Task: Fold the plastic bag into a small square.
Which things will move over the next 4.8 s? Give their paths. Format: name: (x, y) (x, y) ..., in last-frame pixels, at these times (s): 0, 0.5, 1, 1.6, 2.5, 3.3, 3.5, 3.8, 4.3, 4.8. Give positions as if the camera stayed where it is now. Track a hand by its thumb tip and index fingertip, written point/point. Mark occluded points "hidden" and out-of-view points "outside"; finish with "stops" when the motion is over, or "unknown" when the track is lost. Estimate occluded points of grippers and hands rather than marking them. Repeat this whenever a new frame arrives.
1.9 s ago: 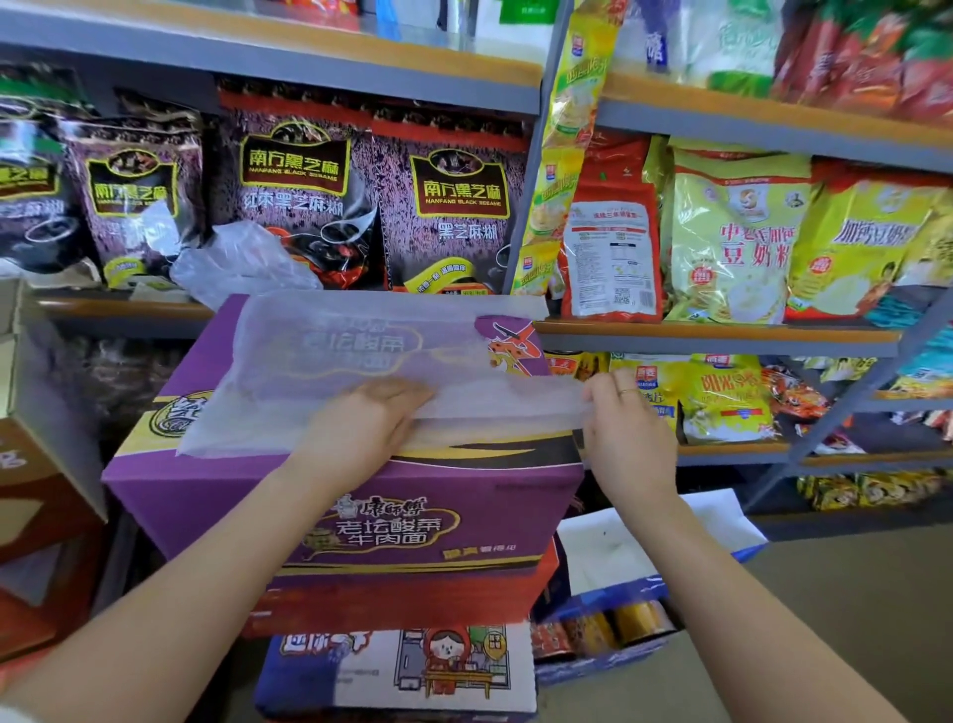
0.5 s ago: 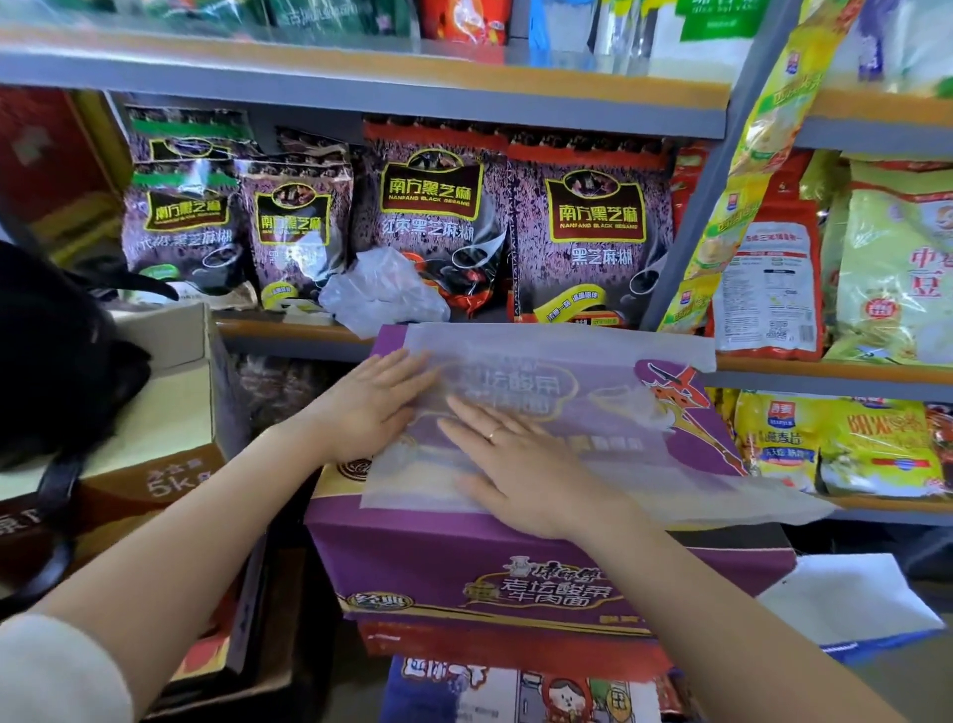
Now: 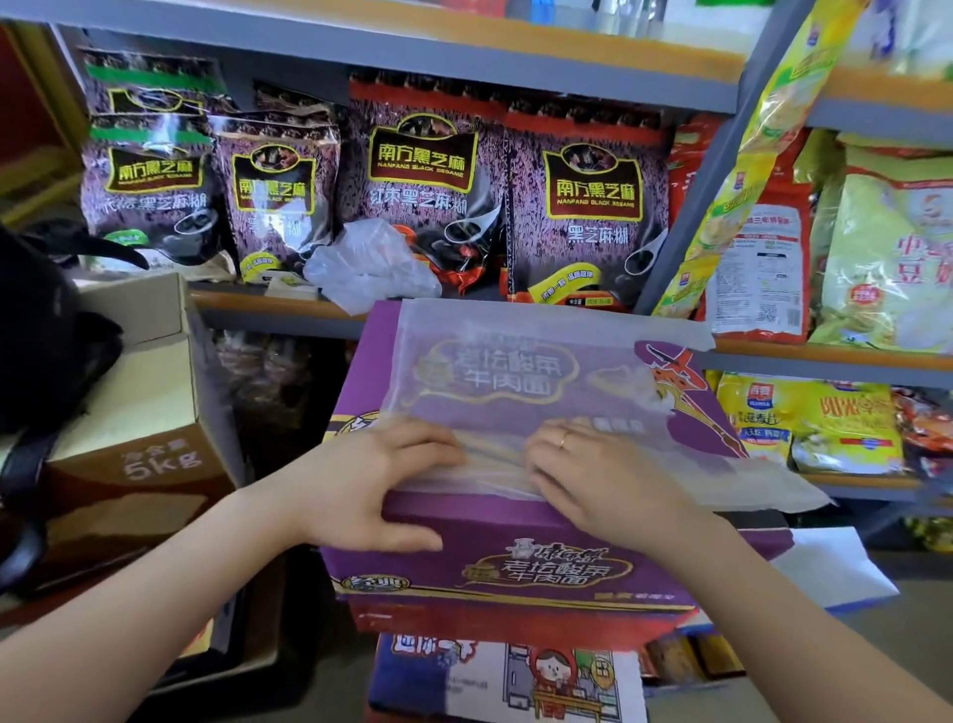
translucent white plastic bag: (558, 402) (548, 402) (538, 403) (521, 400) (520, 396) (531, 399) (531, 399) (548, 395) (658, 417) (663, 430)
left hand: (446, 534)/(461, 460) (443, 391)/(456, 390) (395, 372)/(374, 398) (467, 403)/(464, 393) (486, 423)/(483, 341) (667, 427)/(643, 371) (691, 442)/(655, 376) (696, 450)/(672, 386) (735, 558)/(705, 441) (658, 455)/(663, 432)
right hand: (528, 474)/(539, 481) (552, 460)/(566, 461) (517, 358)/(531, 371) (520, 347)/(519, 355) (509, 381)/(535, 335) (647, 392)/(661, 353) (698, 384)/(697, 356) (704, 372)/(699, 363) (817, 413)/(805, 405) (652, 352)/(667, 382)

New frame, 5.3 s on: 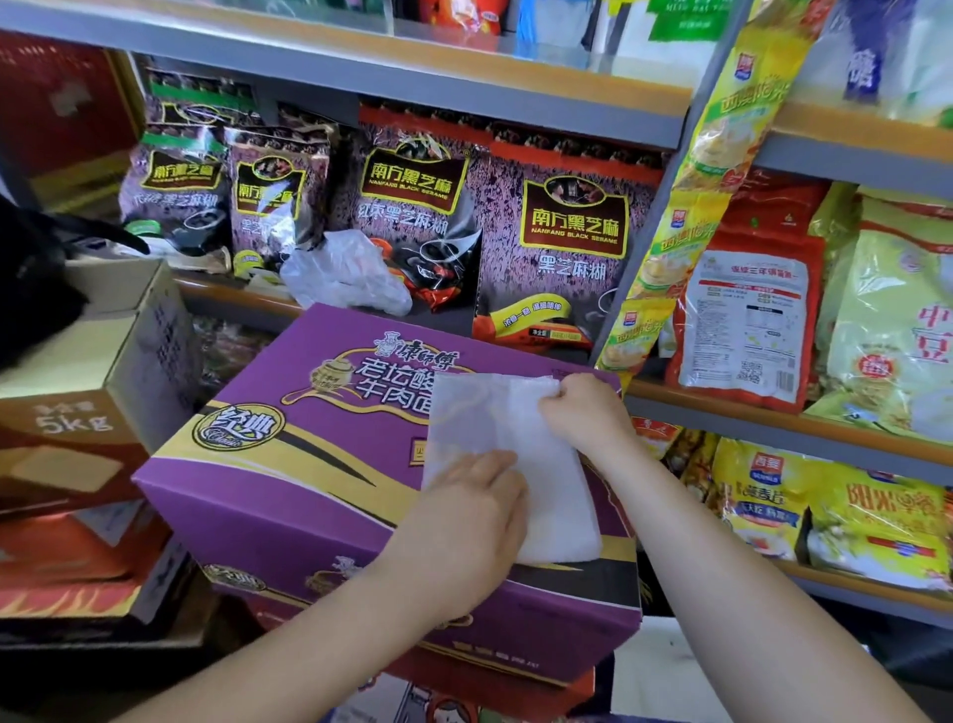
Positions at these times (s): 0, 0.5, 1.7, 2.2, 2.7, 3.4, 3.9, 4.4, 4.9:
translucent white plastic bag: (509, 459) (504, 462) (507, 466) (499, 471) (505, 470) (491, 449) (490, 447) (498, 449) (506, 447)
left hand: (512, 502)/(511, 507) (563, 517)/(500, 417) (550, 585)/(480, 435) (455, 563)/(437, 498) (449, 495)/(454, 495) (435, 438)/(414, 459) (431, 430)/(408, 451) (430, 420)/(412, 429) (479, 449)/(471, 416)
right hand: (551, 399)/(562, 411) (538, 373)/(547, 383) (511, 384)/(525, 351) (551, 519)/(533, 478) (548, 575)/(528, 488) (538, 406)/(560, 433) (529, 391)/(531, 414) (550, 399)/(558, 426) (547, 405)/(559, 393)

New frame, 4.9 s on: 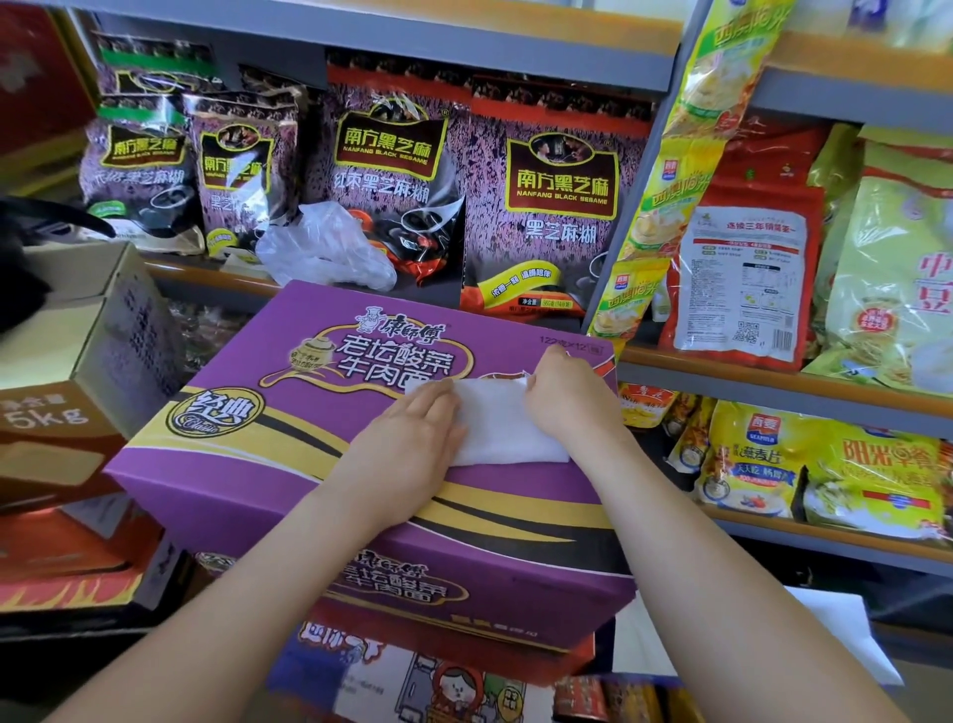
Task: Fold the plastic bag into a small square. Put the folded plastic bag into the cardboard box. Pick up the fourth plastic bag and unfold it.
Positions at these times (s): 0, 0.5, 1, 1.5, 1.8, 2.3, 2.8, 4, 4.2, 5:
translucent white plastic bag: (496, 422) (470, 426) (491, 427) (460, 464) (495, 570) (816, 666) (802, 630) hidden hidden hidden
left hand: (465, 426)/(458, 392) (475, 458)/(455, 370) (483, 435)/(484, 371) (469, 556)/(413, 484) (391, 600)/(404, 581) outside (711, 605)/(697, 596) (771, 509)/(725, 510) (730, 465)/(675, 444) (274, 258)/(262, 252)
right hand: (538, 376)/(550, 364) (487, 407)/(490, 360) (507, 407)/(509, 359) (492, 474)/(479, 420) (579, 620)/(542, 559) (839, 690)/(871, 676) (808, 614)/(809, 605) (770, 495)/(753, 496) (730, 435)/(702, 435) (370, 250)/(384, 246)

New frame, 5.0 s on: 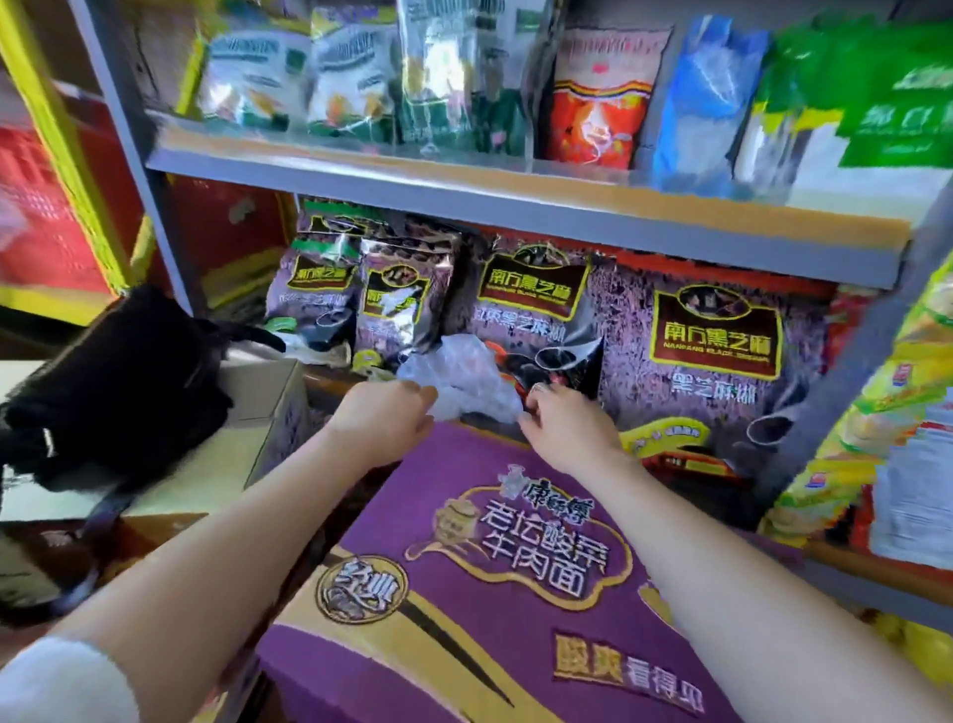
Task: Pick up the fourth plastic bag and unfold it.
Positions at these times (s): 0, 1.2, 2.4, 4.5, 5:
translucent white plastic bag: (462, 379) (544, 434) outside outside outside
left hand: (430, 409)/(419, 400) (509, 385)/(495, 382) outside (716, 613)/(724, 564) outside
right hand: (521, 407)/(532, 400) (537, 376)/(548, 387) outside outside outside

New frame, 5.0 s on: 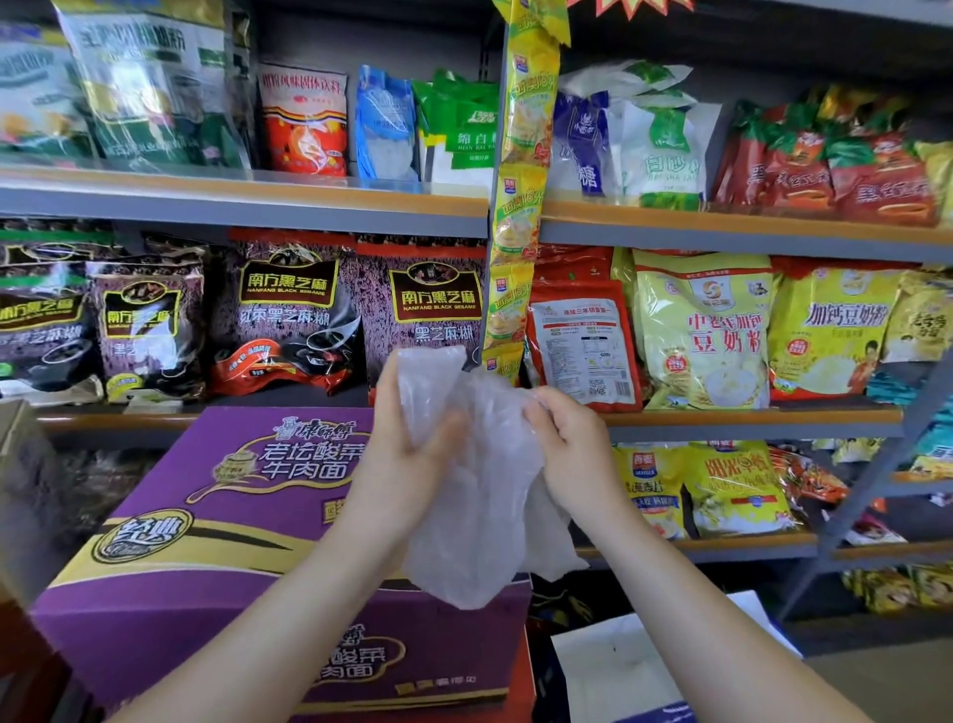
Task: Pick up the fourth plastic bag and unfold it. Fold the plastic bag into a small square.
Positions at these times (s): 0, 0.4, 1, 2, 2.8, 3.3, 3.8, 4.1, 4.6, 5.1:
translucent white plastic bag: (479, 477) (480, 469) (501, 458) (658, 533) (435, 547) (315, 544) (297, 533) (292, 543) (331, 574) (343, 598)
left hand: (480, 408)/(445, 353) (366, 435)/(375, 436) (528, 342)/(506, 328) (614, 472)/(588, 454) (397, 376)/(379, 361) (243, 368)/(256, 369) (235, 403)/(249, 368) (287, 407)/(301, 415) (305, 483)/(290, 479) (254, 510)/(219, 518)
right hand: (526, 400)/(518, 428) (607, 386)/(597, 398) (542, 411)/(556, 327) (656, 325)/(658, 356) (376, 362)/(363, 360) (357, 472)/(354, 467) (384, 381)/(376, 393) (371, 414)/(375, 425) (417, 440)/(414, 437) (364, 481)/(385, 497)

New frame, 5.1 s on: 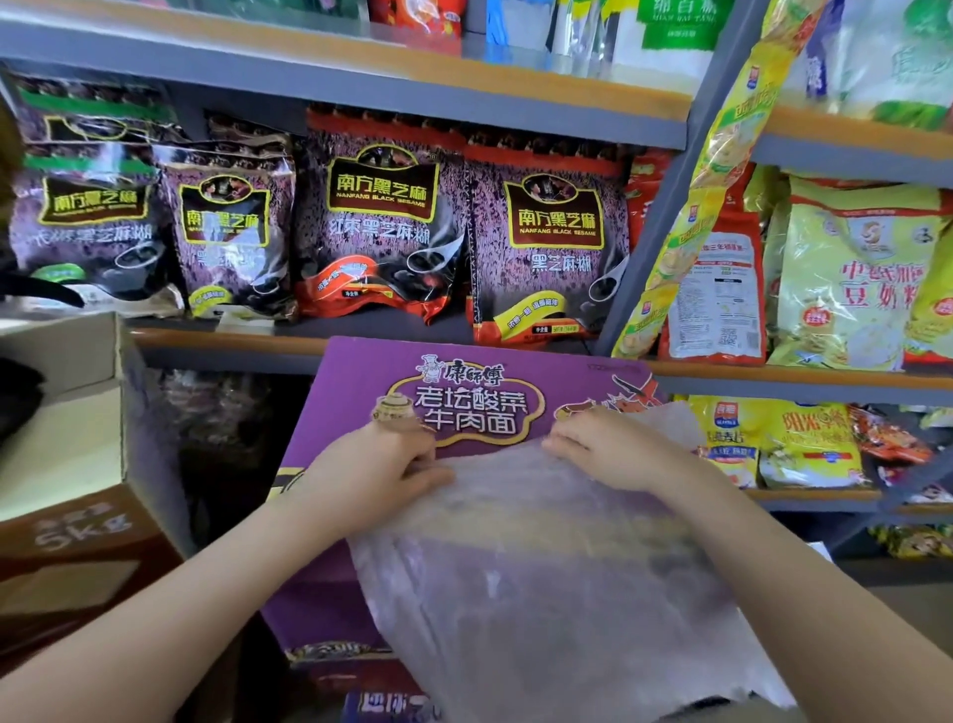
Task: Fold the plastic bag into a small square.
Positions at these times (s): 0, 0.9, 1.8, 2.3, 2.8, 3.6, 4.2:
translucent white plastic bag: (558, 574) (485, 523) (464, 524) (459, 531) (461, 532) (515, 383) (528, 391)
left hand: (456, 474)/(412, 478) (428, 382)/(383, 374) (544, 460)/(526, 377) (459, 406)/(451, 358) (409, 387)/(370, 380) (405, 378)/(427, 378) (409, 368)/(425, 361)
right hand: (539, 439)/(570, 460) (556, 387)/(617, 395) (682, 409)/(673, 430) (470, 419)/(469, 367) (532, 404)/(551, 405) (445, 428)/(442, 417) (485, 417)/(475, 415)

